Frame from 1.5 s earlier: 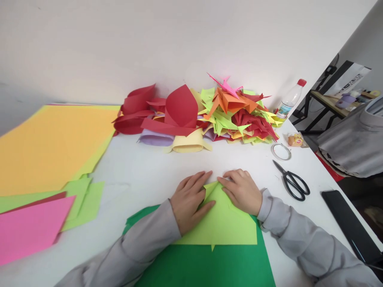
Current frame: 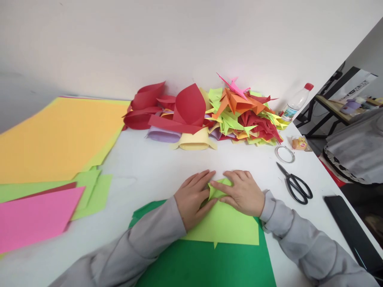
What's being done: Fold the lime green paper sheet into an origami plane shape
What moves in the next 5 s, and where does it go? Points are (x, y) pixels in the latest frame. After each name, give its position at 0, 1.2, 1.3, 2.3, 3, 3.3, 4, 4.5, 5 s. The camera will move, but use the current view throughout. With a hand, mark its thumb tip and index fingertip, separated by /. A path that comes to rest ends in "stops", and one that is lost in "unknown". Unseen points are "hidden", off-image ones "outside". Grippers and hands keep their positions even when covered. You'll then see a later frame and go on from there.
left hand: (214, 198)/(210, 199) (210, 209)/(215, 194) (210, 209)/(215, 194) (210, 208)/(216, 195) (216, 207)/(221, 190) (216, 205)/(221, 192) (221, 206)/(224, 191) (215, 214)/(221, 201) (210, 229)/(213, 227)
right hand: (218, 201)/(209, 182) (218, 200)/(215, 180) (219, 198)/(218, 178) (220, 196)/(220, 177) (219, 196)/(221, 174) (220, 196)/(222, 181) (220, 196)/(222, 180) (224, 192)/(221, 180) (224, 190)/(222, 180)

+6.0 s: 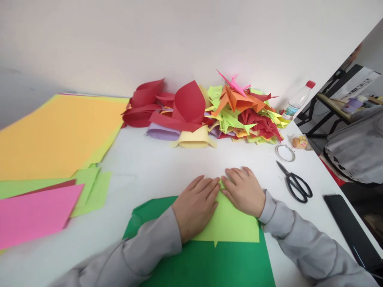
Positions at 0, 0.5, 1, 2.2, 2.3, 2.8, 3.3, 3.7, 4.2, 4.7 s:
lime green folded paper plane: (224, 216) (223, 216) (222, 216) (222, 217) (223, 216) (222, 217) (222, 215) (221, 218) (228, 251) (229, 250)
left hand: (218, 200)/(222, 186) (211, 202)/(212, 190) (208, 207)/(212, 194) (214, 210)/(212, 191) (214, 210)/(211, 192) (211, 211)/(214, 199) (207, 199)/(213, 196) (209, 198)/(215, 174) (223, 210)/(217, 216) (223, 207)/(208, 216)
right hand: (222, 190)/(220, 179) (223, 187)/(221, 179) (223, 189)/(221, 179) (222, 192)/(217, 182) (223, 190)/(218, 181) (222, 191)/(218, 182) (225, 185)/(222, 177) (224, 186)/(223, 180) (218, 206)/(221, 206) (219, 206)/(224, 203)

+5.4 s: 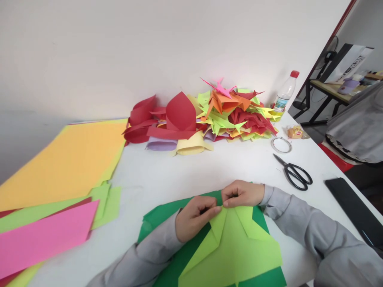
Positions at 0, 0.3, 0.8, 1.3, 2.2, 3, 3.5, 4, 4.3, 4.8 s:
lime green folded paper plane: (232, 247) (233, 248) (229, 247) (224, 247) (227, 244) (219, 249) (220, 249) (225, 238) (224, 235) (220, 205)
left hand: (223, 206)/(203, 217) (223, 208)/(201, 217) (227, 215)/(216, 223) (228, 211)/(216, 218) (226, 223)/(216, 226) (223, 224)/(213, 226) (225, 224)/(213, 225) (223, 218)/(214, 223) (222, 220)/(211, 222) (182, 184)/(204, 173)
right hand: (221, 210)/(228, 208) (221, 210)/(230, 207) (219, 209)/(228, 206) (224, 212)/(231, 209) (224, 217)/(228, 211) (228, 213)/(231, 213) (226, 219)/(231, 215) (227, 209)/(232, 205) (228, 207)/(231, 202) (231, 178)/(228, 175)

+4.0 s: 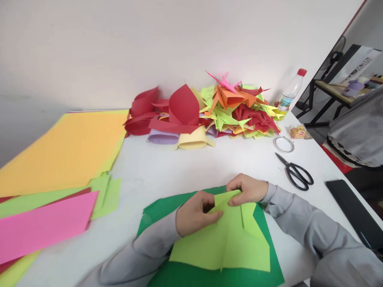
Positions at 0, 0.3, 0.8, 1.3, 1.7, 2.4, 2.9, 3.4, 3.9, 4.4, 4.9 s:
lime green folded paper plane: (226, 234) (225, 231) (221, 201) (227, 217) (222, 235) (222, 230) (223, 226) (226, 222) (222, 232) (225, 229) (224, 235)
left hand: (224, 214)/(214, 219) (223, 216)/(212, 217) (184, 178)/(206, 168) unknown
right hand: (229, 206)/(233, 202) (230, 203)/(233, 199) (233, 174)/(230, 172) (234, 191)/(228, 187) (222, 209)/(230, 204) (225, 206)/(230, 203) (228, 204)/(231, 200) (228, 201)/(233, 197) (225, 209)/(228, 205) (227, 209)/(228, 205) (222, 205)/(231, 205)

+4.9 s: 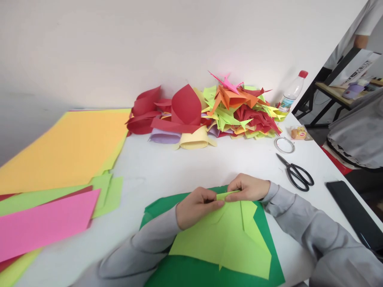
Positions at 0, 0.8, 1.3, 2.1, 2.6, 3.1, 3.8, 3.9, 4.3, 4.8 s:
lime green folded paper plane: (225, 234) (229, 233) (235, 237) (226, 209) (227, 225) (229, 230) stops
left hand: (228, 203)/(207, 211) (227, 197)/(216, 208) (229, 198)/(210, 208) (215, 180)/(207, 196) (224, 193)/(214, 203) (225, 192)/(217, 204) (225, 194)/(216, 205) stops
right hand: (224, 204)/(232, 204) (224, 196)/(230, 201) (226, 199)/(233, 201) (232, 175)/(228, 181) (222, 200)/(232, 200) (222, 197)/(234, 199) (222, 200)/(231, 201) stops

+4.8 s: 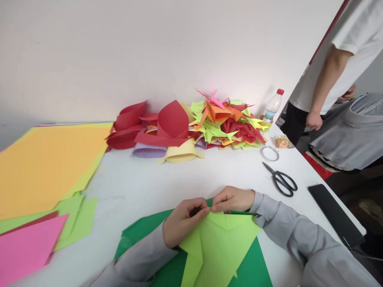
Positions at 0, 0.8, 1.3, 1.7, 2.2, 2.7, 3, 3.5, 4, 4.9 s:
left hand: (213, 208)/(202, 219) (213, 207)/(203, 220) (213, 208)/(203, 220) (212, 208)/(202, 219) (212, 208)/(203, 220) (212, 208)/(203, 220) (212, 208)/(202, 220) (213, 209)/(202, 220) (213, 208)/(202, 219) (213, 204)/(194, 218)
right hand: (209, 214)/(219, 215) (209, 214)/(220, 214) (209, 214)/(220, 215) (209, 214)/(219, 215) (209, 214)/(219, 215) (209, 214)/(220, 215) (209, 214)/(220, 215) (209, 214)/(219, 215) (209, 214)/(219, 215) (212, 209)/(229, 210)

